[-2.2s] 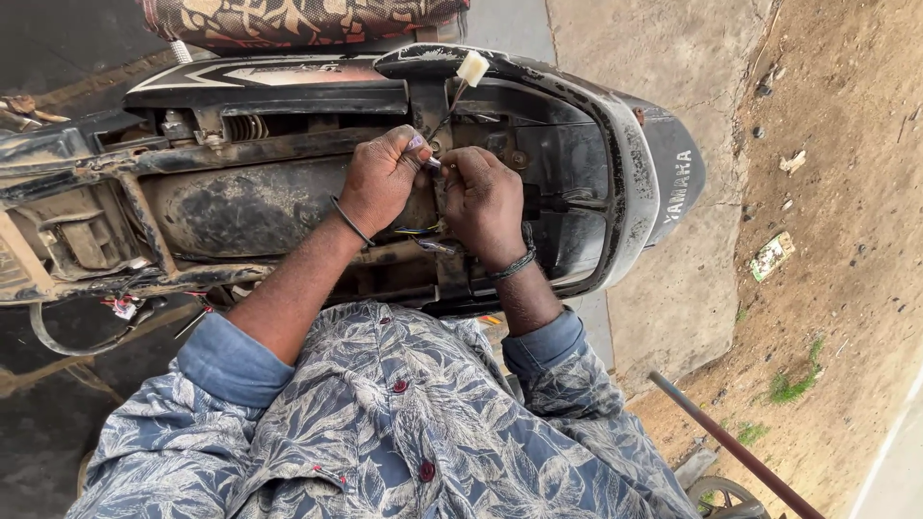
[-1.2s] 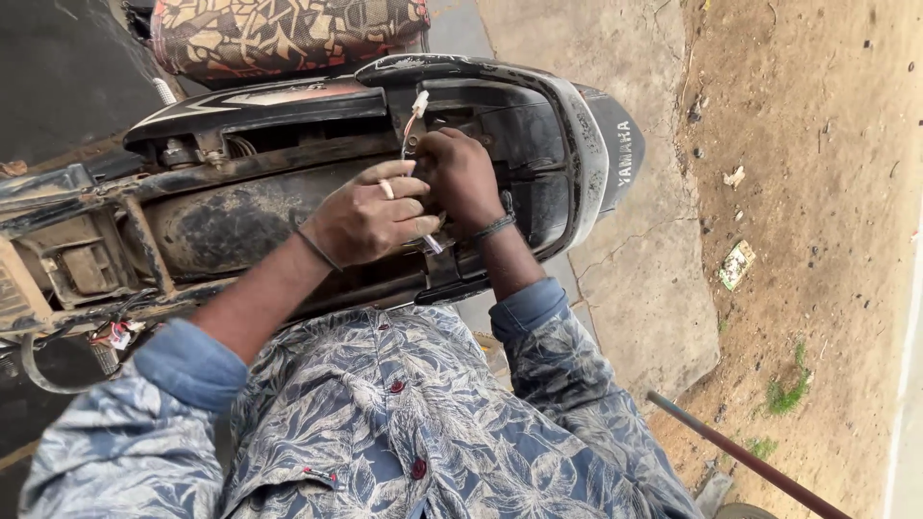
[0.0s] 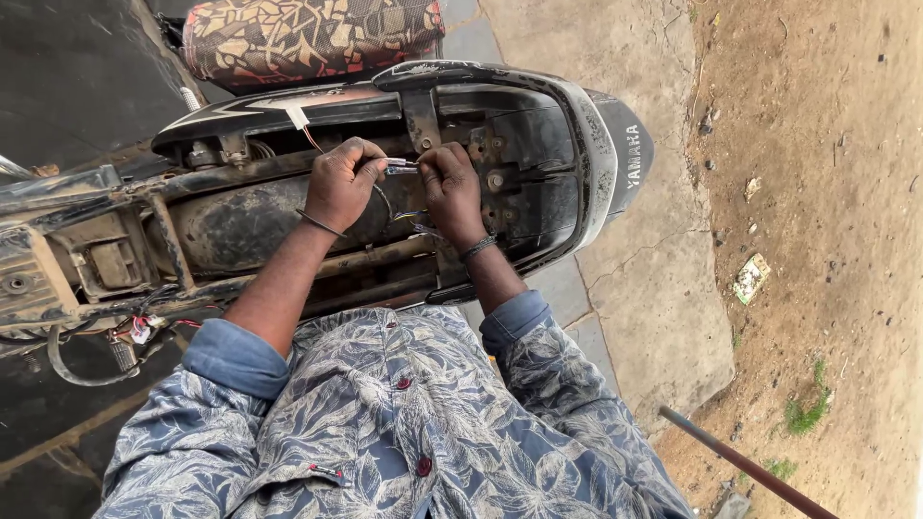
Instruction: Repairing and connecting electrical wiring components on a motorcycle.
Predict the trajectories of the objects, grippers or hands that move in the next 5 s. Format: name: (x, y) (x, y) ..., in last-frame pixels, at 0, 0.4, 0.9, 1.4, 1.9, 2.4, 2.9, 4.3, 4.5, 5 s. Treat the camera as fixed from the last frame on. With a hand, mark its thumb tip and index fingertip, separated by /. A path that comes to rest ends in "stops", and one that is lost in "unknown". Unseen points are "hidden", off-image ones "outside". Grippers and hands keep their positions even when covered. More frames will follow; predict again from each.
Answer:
wire harness with white plug: (303, 127) (300, 118) (314, 127) (314, 140) (336, 150) (329, 151) (314, 159) (299, 169) (299, 169) (320, 186)
wires with clear-sleeved bullet connectors: (404, 167) (405, 161) (417, 176) (417, 186) (421, 188) (417, 184) (396, 184) (395, 188) (381, 172) (407, 178)
left hand: (384, 160)/(383, 163) (384, 154)/(381, 156) (390, 168)/(386, 169) (395, 176)/(393, 177) (402, 184)/(400, 185) (395, 177)/(391, 179) (386, 180)/(381, 183) (383, 200)/(359, 175) (350, 261)/(316, 228) (348, 268)/(312, 228)
right hand: (423, 164)/(422, 165) (423, 158)/(422, 159) (425, 172)/(423, 172) (420, 180)/(418, 181) (418, 173)/(416, 176) (419, 177)/(413, 171) (407, 182)/(402, 175) (422, 200)/(417, 182) (424, 183)/(418, 149) (373, 213)/(363, 196)

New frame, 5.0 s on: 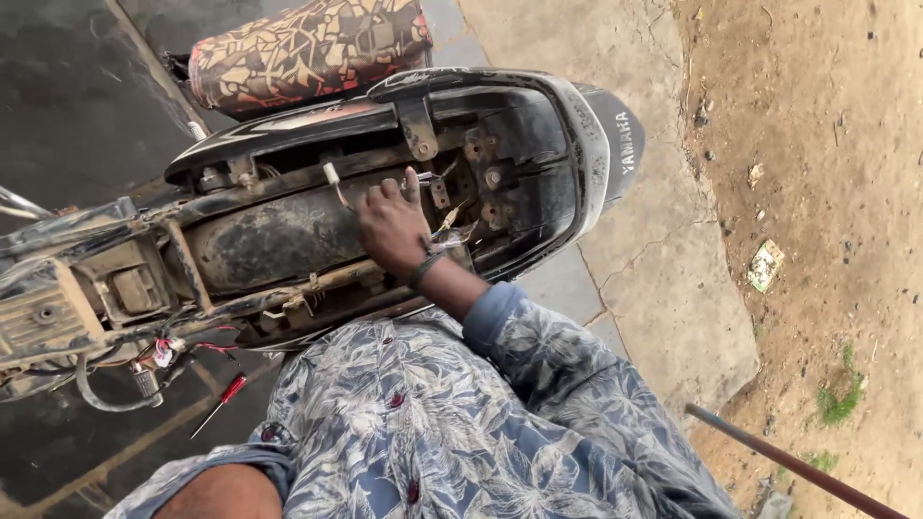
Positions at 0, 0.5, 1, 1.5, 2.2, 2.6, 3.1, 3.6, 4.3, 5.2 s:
wire harness with white plug: (335, 182) (528, 185) (490, 180) (394, 209) (354, 237) hidden hidden hidden hidden hidden
wires with clear-sleeved bullet connectors: (427, 179) (427, 179) (427, 179) (386, 218) (340, 264) hidden hidden hidden hidden hidden
left hand: (361, 266)/(336, 223) (389, 282)/(369, 233) (413, 251)/(417, 217) (405, 219)/(402, 204) (398, 252)/(384, 249) (387, 251)/(391, 247) (383, 260)/(380, 231) (399, 267)/(389, 241) (312, 368)/(298, 356) (284, 516)/(270, 512)
right hand: (375, 215)/(367, 197) (491, 192)/(494, 187) (459, 192)/(468, 184) (414, 206)/(414, 197) (397, 226)/(373, 203) (397, 241)/(394, 218) (396, 227)/(395, 221) (395, 251)/(396, 234) (354, 420)/(339, 408) (393, 316)/(391, 266)

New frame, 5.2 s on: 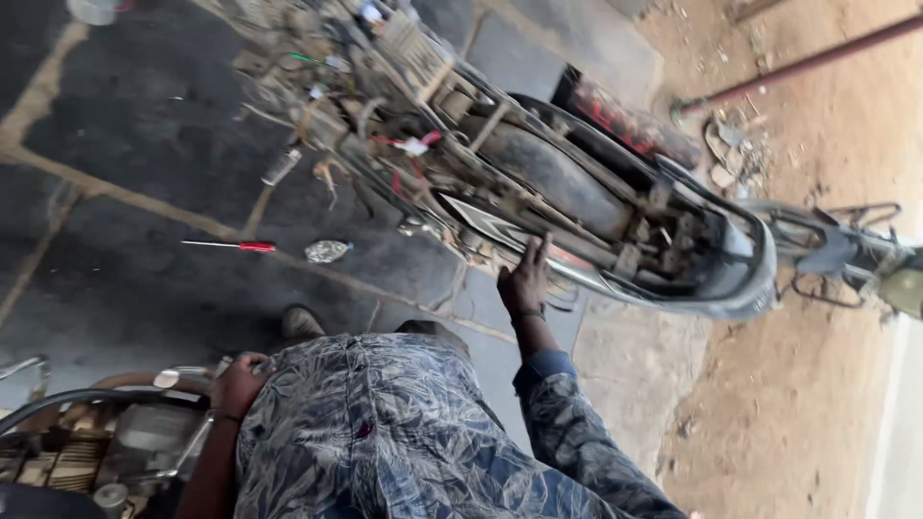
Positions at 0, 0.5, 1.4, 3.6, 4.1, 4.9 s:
red-handled screwdriver: (232, 245) (232, 245) (232, 245) (232, 245) (232, 245) (282, 131)
left hand: (278, 368)/(265, 362) (216, 317)/(212, 312) outside unknown
right hand: (503, 268)/(532, 235) (495, 237)/(553, 220) (321, 117)/(352, 110) (304, 243)/(312, 243) (276, 245)/(286, 249) (338, 184)/(340, 184)

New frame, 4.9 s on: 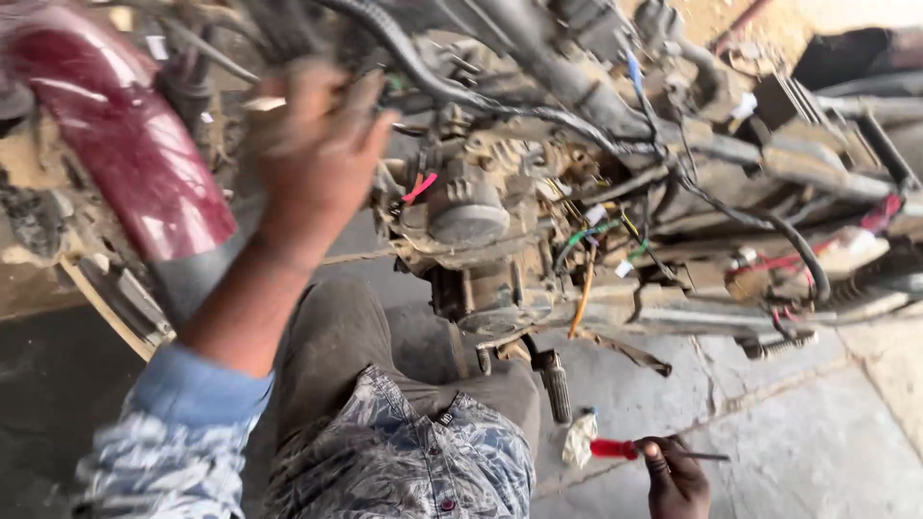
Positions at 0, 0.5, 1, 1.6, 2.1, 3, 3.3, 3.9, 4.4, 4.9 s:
red-handled screwdriver: (649, 451) (549, 329) (549, 353) (549, 318) (466, 301) (496, 209) (499, 188) (487, 173) (484, 169) (495, 172)
left hand: (385, 125)/(371, 87) (421, 93)/(408, 79) (420, 99)/(409, 89) (474, 269)/(468, 232) (447, 354)/(459, 327) (412, 100)/(384, 54) (425, 98)/(418, 42) (424, 82)/(427, 53) stops
right hand: (647, 445)/(641, 442) (541, 327)/(552, 342) (549, 351)/(545, 366) (552, 342)/(539, 322) (516, 283)/(499, 280) (448, 122)/(460, 112) (442, 100)/(454, 95) (443, 90)/(446, 81) (446, 89)/(449, 84) (446, 92)/(451, 88)

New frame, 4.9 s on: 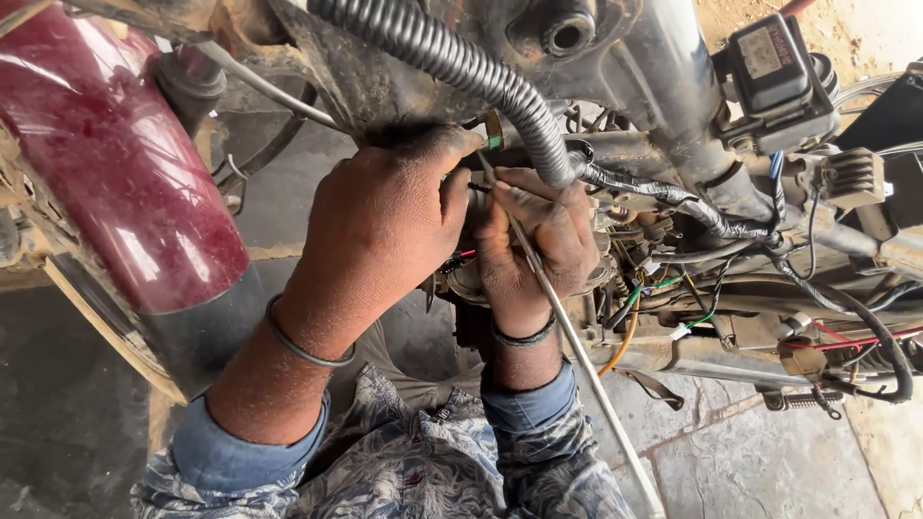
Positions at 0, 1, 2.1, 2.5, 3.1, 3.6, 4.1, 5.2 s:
red-handled screwdriver: (568, 332) (568, 338) (589, 330) (592, 326) (586, 332) (577, 331) (560, 333) (552, 333)

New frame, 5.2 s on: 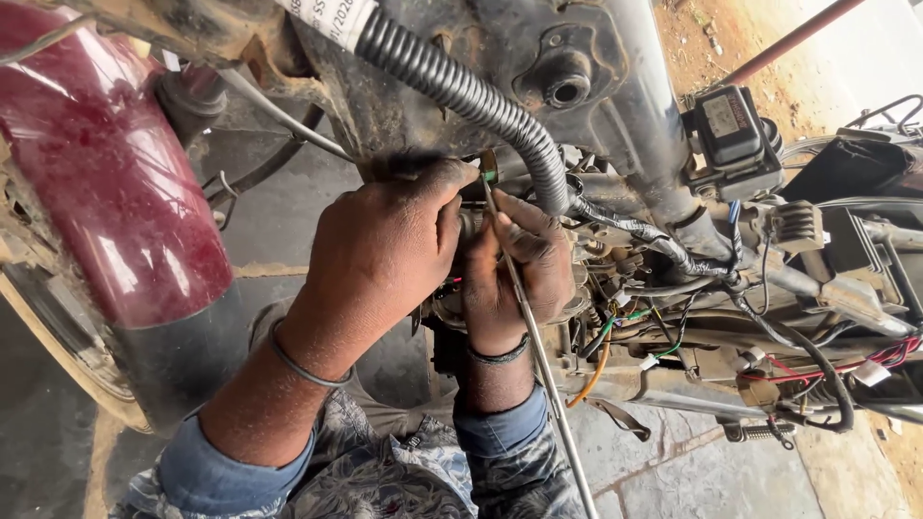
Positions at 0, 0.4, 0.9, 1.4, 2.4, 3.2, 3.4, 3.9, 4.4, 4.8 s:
red-handled screwdriver: (541, 352) (544, 353) (540, 351) (534, 351) (549, 356) (558, 353) (558, 360) (548, 352) (553, 349) (563, 349)
left hand: (455, 202)/(466, 172) (454, 202)/(466, 172) (453, 202)/(467, 170) (460, 204)/(469, 177) (457, 202)/(469, 172) (453, 209)/(479, 155) (451, 214)/(478, 160) (454, 219)/(465, 170) (456, 241)/(462, 171) (458, 240)/(466, 165)

